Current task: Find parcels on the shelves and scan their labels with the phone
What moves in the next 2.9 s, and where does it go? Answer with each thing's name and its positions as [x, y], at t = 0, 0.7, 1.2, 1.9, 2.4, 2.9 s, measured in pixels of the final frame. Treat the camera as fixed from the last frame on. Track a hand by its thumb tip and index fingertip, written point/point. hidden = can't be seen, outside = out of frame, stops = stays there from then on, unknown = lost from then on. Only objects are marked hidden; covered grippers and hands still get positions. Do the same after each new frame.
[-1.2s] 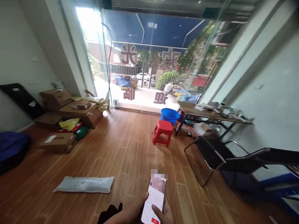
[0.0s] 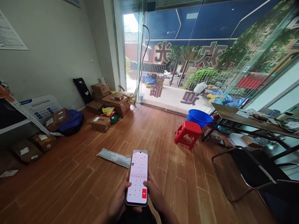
smartphone: [138, 179] [117, 177] [115, 170] [128, 141] [127, 147] [118, 158]
left hand: [131, 180]/[128, 168] [109, 178]/[115, 166] [100, 191]/[111, 161] [125, 146]/[127, 140] unknown
right hand: [144, 182]/[140, 164] [112, 189]/[122, 161] [118, 176]/[119, 156] [128, 138]/[128, 138] [128, 144]/[126, 145] [118, 154]/[117, 158]

